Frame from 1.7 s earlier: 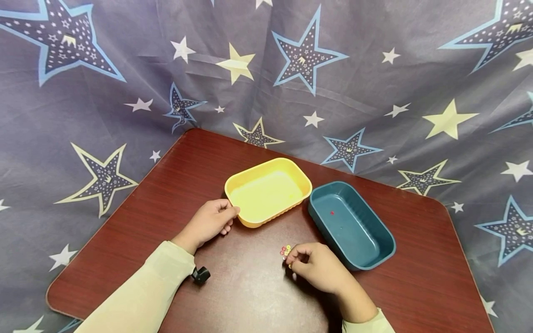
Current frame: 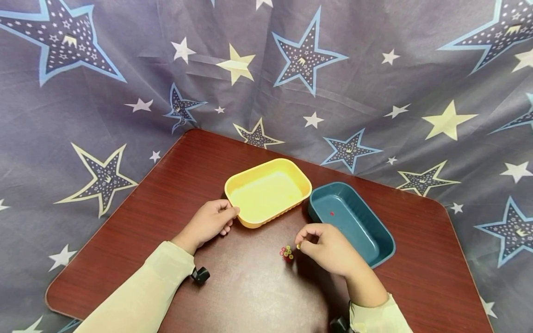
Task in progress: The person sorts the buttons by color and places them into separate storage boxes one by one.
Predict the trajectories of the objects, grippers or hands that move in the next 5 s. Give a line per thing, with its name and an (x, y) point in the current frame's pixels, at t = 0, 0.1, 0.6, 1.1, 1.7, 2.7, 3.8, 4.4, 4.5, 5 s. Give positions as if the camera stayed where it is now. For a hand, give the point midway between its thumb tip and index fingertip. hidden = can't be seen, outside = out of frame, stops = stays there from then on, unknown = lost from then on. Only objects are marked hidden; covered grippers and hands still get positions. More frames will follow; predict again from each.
small yellow button: (298, 246) (298, 245) (299, 237) (300, 231) (299, 224) (296, 211) (290, 198) (287, 193) (287, 193) hidden
right hand: (293, 245) (293, 243) (293, 235) (294, 230) (293, 222) (289, 210) (282, 196) stops

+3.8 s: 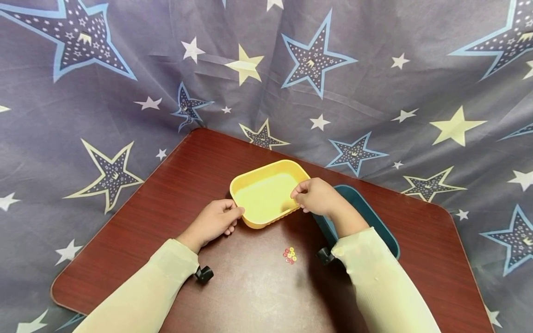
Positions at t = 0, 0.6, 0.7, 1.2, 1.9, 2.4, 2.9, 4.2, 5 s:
right hand: (287, 197) (286, 194) (287, 194) (287, 193) (288, 193) (288, 194) (288, 200) (295, 227) (291, 247)

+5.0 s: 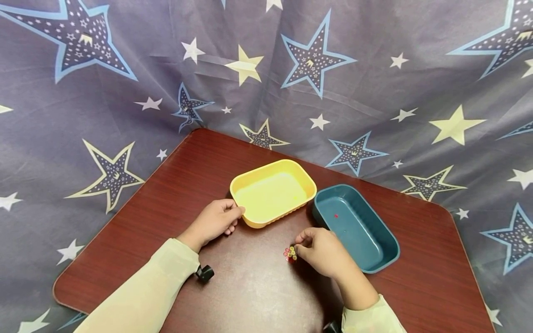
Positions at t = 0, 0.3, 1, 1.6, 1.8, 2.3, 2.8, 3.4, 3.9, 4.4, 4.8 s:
small yellow button: (295, 257) (295, 257) (295, 257) (295, 257) (295, 257) (295, 257) (294, 256) (294, 256) (294, 256) (299, 253) (302, 248)
right hand: (291, 246) (289, 251) (290, 255) (290, 255) (291, 255) (291, 256) (290, 256) (291, 256) (292, 258) (295, 251) (298, 246)

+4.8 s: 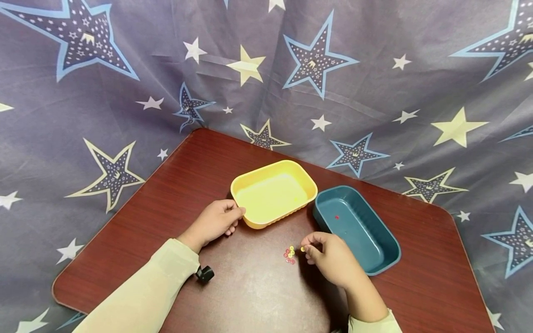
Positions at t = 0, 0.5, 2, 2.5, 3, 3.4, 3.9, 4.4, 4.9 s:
small yellow button: (303, 249) (305, 240) (303, 196) (297, 186) hidden hidden hidden hidden hidden
right hand: (298, 247) (301, 237) (297, 194) (292, 186) (291, 186) (295, 191) (300, 212) (294, 242) (291, 256)

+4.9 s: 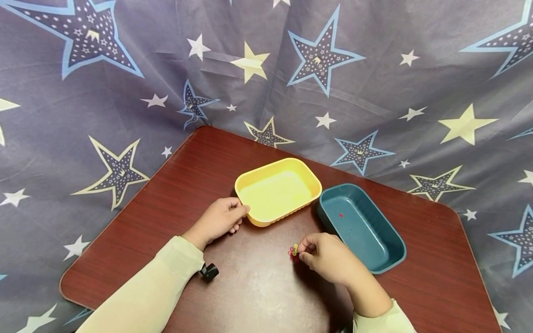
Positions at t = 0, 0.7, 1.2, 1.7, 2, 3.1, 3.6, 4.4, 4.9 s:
small red button: (297, 260) hidden hidden (296, 259) (296, 259) (297, 259) (302, 255) (325, 236) (343, 220)
right hand: (295, 254) (292, 262) (291, 260) (292, 259) (292, 260) (295, 261) (298, 257) (320, 235) (337, 219)

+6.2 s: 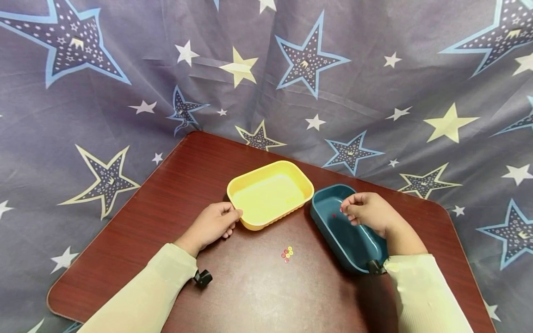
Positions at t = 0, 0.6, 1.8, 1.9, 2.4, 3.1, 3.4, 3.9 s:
small red button: (342, 210) (341, 210) (334, 220) stops
right hand: (336, 208) (334, 209) (336, 209) (335, 211) (324, 221) (300, 236) (294, 242) (286, 249)

